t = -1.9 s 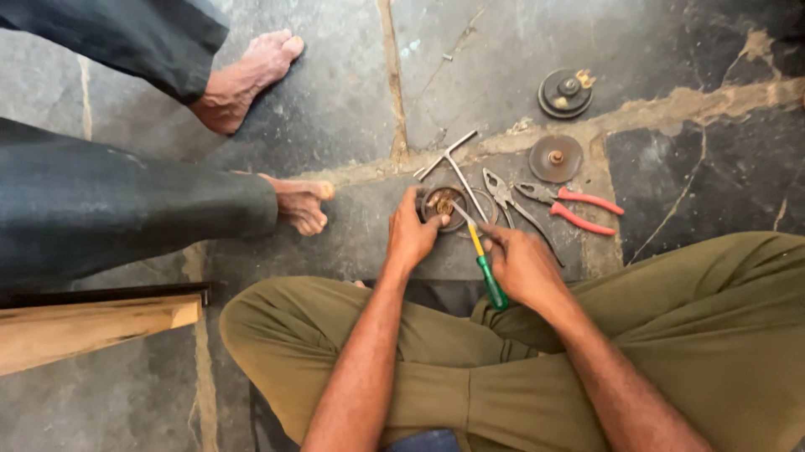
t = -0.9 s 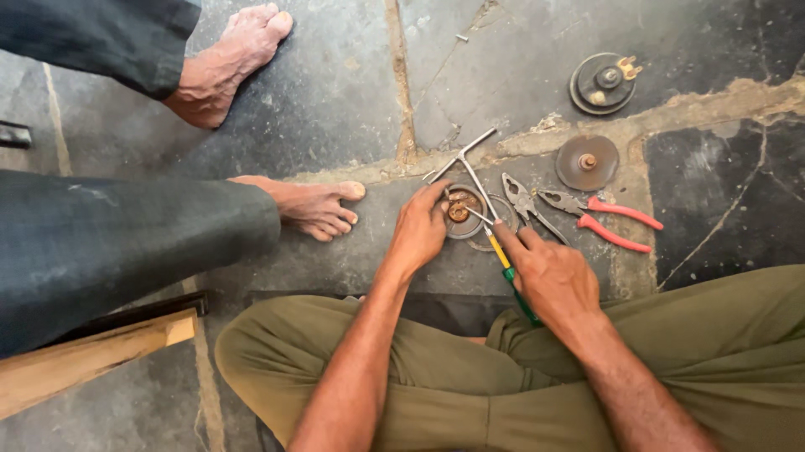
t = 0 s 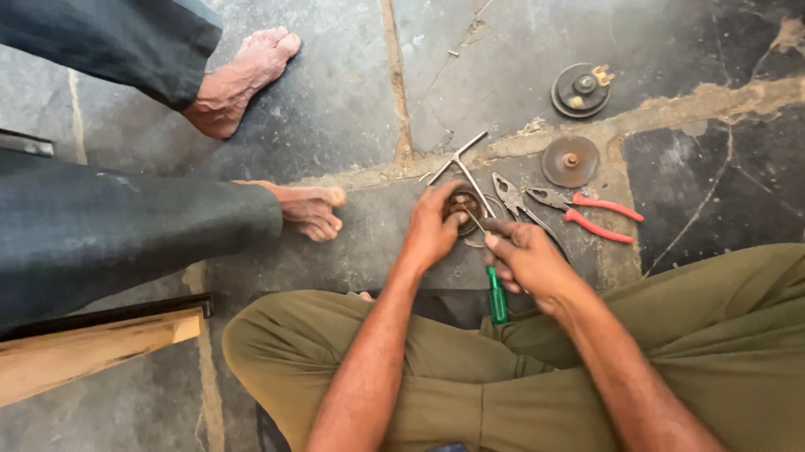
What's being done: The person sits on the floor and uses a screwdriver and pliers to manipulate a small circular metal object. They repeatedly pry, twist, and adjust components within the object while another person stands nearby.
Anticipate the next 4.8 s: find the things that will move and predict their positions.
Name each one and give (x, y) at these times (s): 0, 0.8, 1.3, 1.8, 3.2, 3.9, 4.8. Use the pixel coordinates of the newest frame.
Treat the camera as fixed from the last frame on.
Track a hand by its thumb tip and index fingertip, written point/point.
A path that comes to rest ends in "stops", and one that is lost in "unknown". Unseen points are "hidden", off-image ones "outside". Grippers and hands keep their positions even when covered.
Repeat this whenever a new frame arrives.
thin metal rod: (478, 223) (568, 235) (568, 235) (568, 235) (535, 209) (488, 229) (481, 224)
left hand: (460, 216)/(461, 180) (457, 209)/(448, 179) (456, 214)/(452, 183) (445, 214)/(440, 175) (441, 196)/(431, 172) (451, 206)/(440, 175) (452, 206)/(444, 168)
right hand: (487, 240)/(479, 226) (507, 281)/(516, 270) (525, 258)/(547, 252) (569, 259)/(576, 232) (558, 251)/(569, 225) (514, 266)/(512, 239) (507, 267)/(500, 236)

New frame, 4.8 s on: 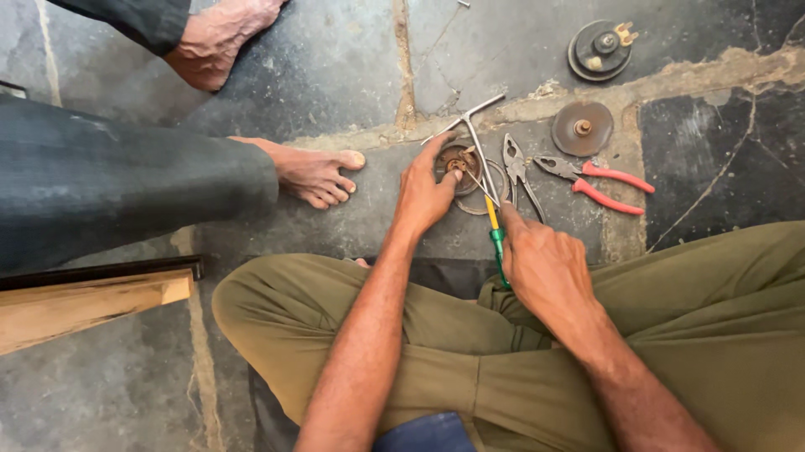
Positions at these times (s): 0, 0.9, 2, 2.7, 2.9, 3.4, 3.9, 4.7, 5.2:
round metal housing with copper coil: (458, 168) (459, 167) (457, 168) (463, 165) (466, 171) (461, 170) (465, 185) (456, 186) (459, 188)
thin metal rod: (485, 192) (486, 184) (479, 194) (484, 185) (488, 174) (488, 184) (464, 168) (426, 141) (435, 140)
left hand: (454, 174)/(448, 132) (454, 175)/(447, 129) (467, 202)/(449, 137) (465, 189)/(462, 131) (460, 193)/(470, 139) (464, 194)/(461, 138) (473, 196)/(451, 141) (450, 171)/(451, 158) (458, 166)/(455, 158)
right hand: (510, 238)/(505, 205) (522, 231)/(516, 202) (492, 228)/(492, 209) (510, 214)/(501, 195) (511, 189)/(505, 175) (523, 211)/(520, 202) (537, 231)/(540, 221) (526, 222)/(552, 167) (529, 240)/(550, 189)

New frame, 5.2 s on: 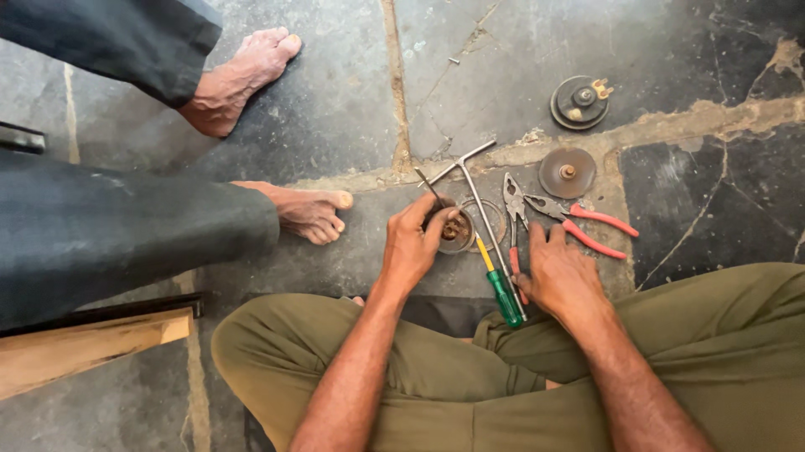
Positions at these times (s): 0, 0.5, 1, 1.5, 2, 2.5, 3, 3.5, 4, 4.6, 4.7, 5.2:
round metal housing with copper coil: (453, 230) (457, 229) (457, 229) (457, 230) (455, 233) (468, 238) (458, 233) (452, 236) (451, 235) (446, 237) stops
thin metal rod: (429, 186) (450, 191) (465, 198) (474, 203) (481, 211) (488, 218) (479, 215) (471, 212) (467, 213) (462, 213) (467, 212) (475, 213)
pliers with one red and one bare handle: (516, 208) (512, 204) (513, 201) (511, 200) (491, 211) (498, 209) (551, 183) (577, 233) (512, 230) (506, 217) (506, 207) (519, 199)
left hand: (451, 210)/(448, 202) (453, 215)/(451, 204) (456, 221)/(457, 204) (452, 227)/(465, 207) (458, 228)/(468, 213) (468, 232)/(481, 215) (455, 232)/(469, 215) (446, 234)/(461, 216) (443, 235)/(458, 215) (440, 236)/(453, 217) (442, 237)/(452, 221) (448, 261)/(453, 218)
right hand: (521, 278)/(539, 229) (520, 262)/(536, 214) (521, 221)/(539, 214) (532, 251)/(536, 184) (521, 258)/(516, 198) (518, 268)/(537, 189) (548, 266)/(580, 187) (545, 282)/(589, 217) (528, 292)/(545, 223) (517, 291)/(527, 220) (520, 287)/(533, 219) (500, 259)/(538, 191)

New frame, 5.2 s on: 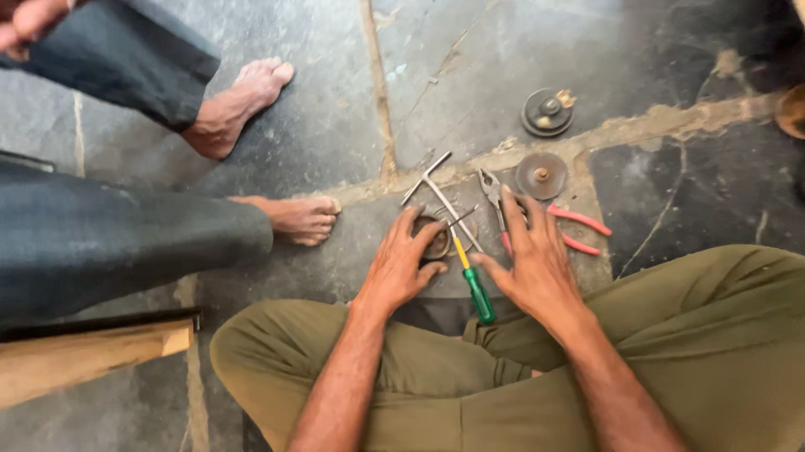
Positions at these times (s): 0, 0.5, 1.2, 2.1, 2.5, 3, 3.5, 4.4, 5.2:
round metal housing with copper coil: (433, 237) (436, 236) (435, 236) (421, 229) (427, 230) (429, 231) (429, 230) (430, 233) (402, 227)
thin metal rod: (460, 217) (462, 206) (453, 267) (462, 239) (450, 242) (445, 242) (451, 247) (456, 248) (471, 230)
left hand: (438, 264)/(440, 223) (423, 262)/(436, 220) (431, 263)/(426, 215) (438, 235)/(415, 226) (434, 245)/(410, 192) (448, 252)/(415, 205) (448, 253)/(419, 205) (441, 241)/(416, 208) (375, 192)/(405, 213)
right hand: (485, 257)/(513, 192) (475, 214)/(480, 167) (475, 324)/(479, 310) (477, 261)/(479, 268) (476, 275)/(465, 249) (474, 280)/(457, 249) (467, 268)/(465, 255) (480, 271)/(476, 258) (480, 235)/(482, 233)

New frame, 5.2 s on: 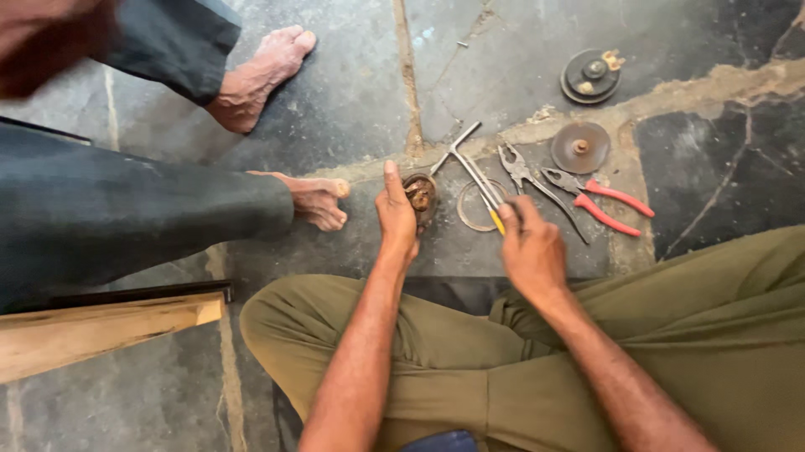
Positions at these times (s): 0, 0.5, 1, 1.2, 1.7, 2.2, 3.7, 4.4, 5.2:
round metal housing with copper coil: (419, 200) (431, 195) (436, 205) (452, 214) (425, 207) (441, 214) (439, 230) (440, 221) (419, 210)
thin metal rod: (492, 202) (460, 206) (460, 214) (475, 181) (452, 214) (461, 216) (473, 231) (473, 229) (453, 222)
left hand: (390, 163)/(422, 184) (407, 167)/(424, 171) (409, 167)/(433, 181) (413, 171)/(452, 187) (400, 169)/(422, 190) (429, 177)/(433, 187) (414, 173)/(436, 204) (421, 170)/(440, 197) (401, 176)/(428, 171)
right hand: (501, 207)/(503, 206) (487, 233)/(485, 218) (485, 234)/(483, 221) (498, 207)/(498, 201) (483, 239)/(473, 220) (503, 247)/(484, 220) (501, 242)/(492, 229) (496, 239)/(486, 233) (474, 248)/(461, 246)

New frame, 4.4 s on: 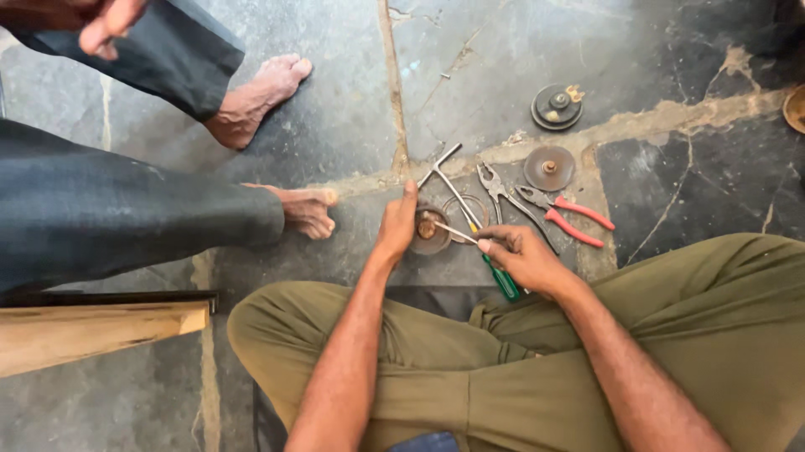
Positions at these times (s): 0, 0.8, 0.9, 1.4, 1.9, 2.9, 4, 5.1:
round metal housing with copper coil: (429, 230) (412, 210) (410, 210) (401, 218) (406, 201) (389, 209) stops
thin metal rod: (459, 235) (442, 225) (439, 224) (429, 227) (429, 228) (413, 238) (419, 230) (415, 224)
left hand: (413, 181)/(429, 208) (397, 179)/(421, 175) (394, 179)/(416, 178) (389, 181)/(406, 186) (397, 177)/(412, 173) (373, 190)/(379, 179) (368, 185)/(382, 172) (369, 192)/(379, 177)
right hand: (480, 244)/(471, 240) (460, 247)/(448, 247) (457, 249)/(452, 239) (452, 247)/(451, 233) (449, 250)/(447, 239) (429, 261)/(427, 251) (435, 256)/(433, 250) (435, 257)/(433, 234)

